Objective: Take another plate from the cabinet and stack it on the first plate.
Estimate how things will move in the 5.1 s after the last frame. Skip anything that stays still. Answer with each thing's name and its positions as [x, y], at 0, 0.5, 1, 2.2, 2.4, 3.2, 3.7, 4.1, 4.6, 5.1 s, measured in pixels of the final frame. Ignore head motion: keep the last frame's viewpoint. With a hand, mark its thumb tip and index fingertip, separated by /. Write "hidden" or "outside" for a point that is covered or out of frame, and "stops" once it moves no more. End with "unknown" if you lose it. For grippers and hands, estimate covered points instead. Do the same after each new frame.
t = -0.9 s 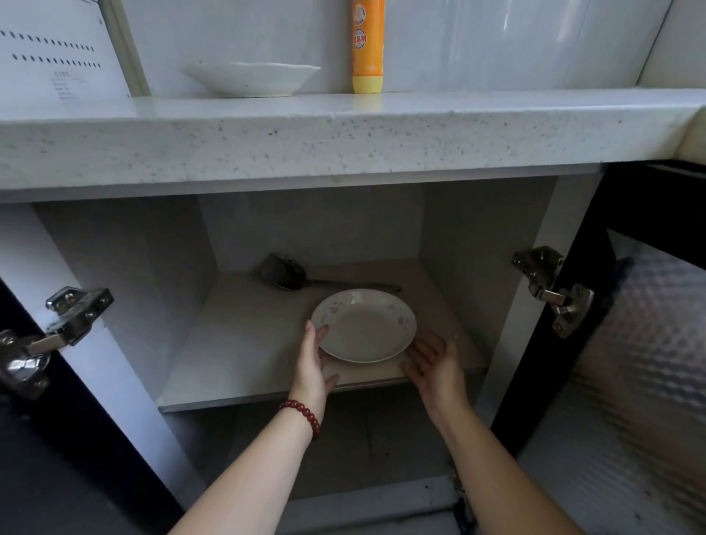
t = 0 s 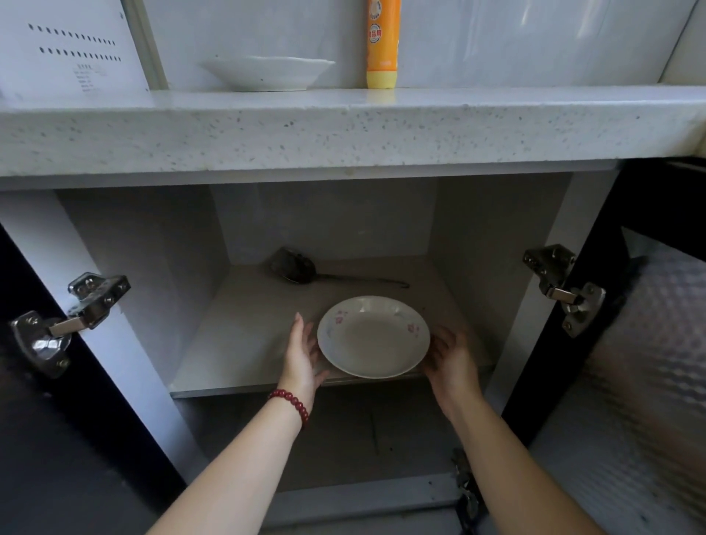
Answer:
white plate with small pink flowers: [373, 336] [374, 342] [373, 331] hidden hidden outside outside outside [264, 3] [260, 5]
left hand: [300, 315]/[315, 320] [310, 309]/[318, 316] [290, 288]/[308, 308] unknown
right hand: [452, 329]/[432, 325] [447, 322]/[425, 318] [461, 302]/[433, 303] unknown

